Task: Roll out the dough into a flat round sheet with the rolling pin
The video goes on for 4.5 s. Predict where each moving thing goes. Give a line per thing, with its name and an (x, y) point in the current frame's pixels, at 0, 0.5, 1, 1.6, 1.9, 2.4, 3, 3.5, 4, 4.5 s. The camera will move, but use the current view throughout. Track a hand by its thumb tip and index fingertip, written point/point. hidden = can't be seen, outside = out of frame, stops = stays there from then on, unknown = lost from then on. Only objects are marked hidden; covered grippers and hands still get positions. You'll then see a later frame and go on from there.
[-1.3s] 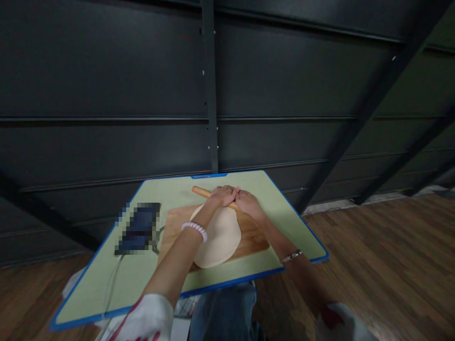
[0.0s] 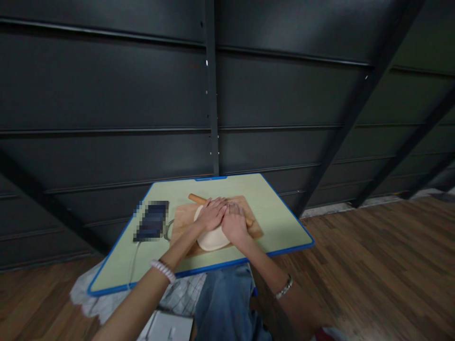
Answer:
left hand: (225, 208)/(228, 205) (218, 218)/(221, 210) (220, 226)/(219, 212) (221, 249)/(223, 226) (220, 250)/(224, 226) (220, 248)/(224, 228) (213, 248)/(216, 241) (216, 250)/(217, 238) (217, 245)/(223, 237) (224, 246)/(228, 236)
right hand: (227, 214)/(227, 205) (223, 222)/(222, 209) (219, 231)/(219, 213) (225, 226)/(222, 211) (225, 227)/(222, 211) (224, 227)/(223, 211) (224, 229)/(222, 211) (224, 228)/(222, 211) (224, 228)/(222, 211) (230, 224)/(223, 210)

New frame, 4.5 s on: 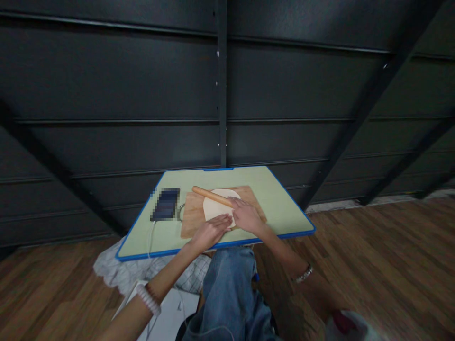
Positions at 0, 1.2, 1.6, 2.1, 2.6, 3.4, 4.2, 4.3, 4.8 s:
wooden rolling pin: (223, 201) (250, 184) (266, 193) (263, 196) (264, 197) (244, 202) (241, 209) (240, 209) (231, 208)
flat sheet of dough: (223, 208) (223, 205) (225, 199) (228, 178) (227, 189) (224, 207) stops
left hand: (230, 230)/(234, 222) (233, 223)/(237, 212) (226, 189)/(227, 194) (226, 159)/(229, 161) unknown
right hand: (236, 212)/(229, 199) (256, 193)/(252, 190) (268, 197)/(263, 201) (266, 199)/(261, 203) (265, 201)/(261, 199) (245, 211)/(245, 204) (230, 189)/(227, 186) (228, 189)/(225, 187) (213, 192)/(210, 194)

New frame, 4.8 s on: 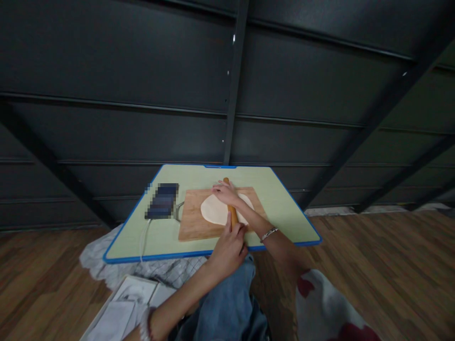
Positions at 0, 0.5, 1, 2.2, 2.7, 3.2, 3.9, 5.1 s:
wooden rolling pin: (232, 208) (222, 209) (222, 205) (205, 208) (198, 204) (198, 203) (208, 210) (212, 215)
left hand: (245, 245)/(253, 230) (224, 244)/(234, 226) (220, 243)/(231, 221) (204, 233)/(204, 218) (190, 226)/(186, 222) (183, 223)/(173, 228) (178, 234)/(192, 216) (217, 210)/(214, 195)
right hand: (213, 190)/(210, 192) (203, 188)/(201, 187) (208, 186)/(204, 182) (191, 189)/(193, 189) (176, 187)/(180, 186) (193, 195)/(193, 193) (226, 200)/(223, 200) (230, 212)/(238, 199)

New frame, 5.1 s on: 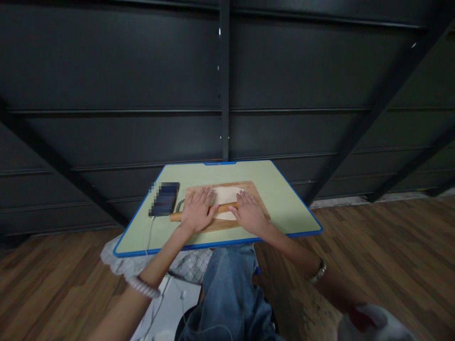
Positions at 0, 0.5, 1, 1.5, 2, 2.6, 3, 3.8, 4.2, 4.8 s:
wooden rolling pin: (213, 210) (212, 196) (211, 194) (213, 198) (216, 208) (217, 212) (220, 205) (219, 194) (219, 190) (220, 187)
left hand: (218, 205)/(215, 192) (220, 181)/(214, 187) (217, 178)/(212, 185) (224, 189)/(222, 188) (223, 210)/(222, 201) (206, 216)/(204, 212) (209, 204)/(211, 203) (215, 184)/(212, 189) (214, 177)/(211, 184) (214, 171)/(210, 176)
right hand: (230, 207)/(238, 194) (226, 178)/(232, 183) (227, 170)/(231, 176) (226, 186)/(228, 186) (234, 211)/(237, 200) (248, 211)/(243, 207) (254, 205)/(246, 197) (248, 182)/(245, 185) (238, 174)/(242, 179) (238, 171)/(241, 176)

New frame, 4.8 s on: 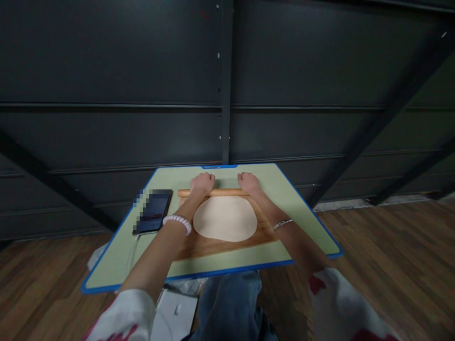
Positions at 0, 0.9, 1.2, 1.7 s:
left hand: (213, 175)/(207, 180) (215, 189)/(210, 191) (212, 187)/(206, 189) (206, 185)/(205, 189)

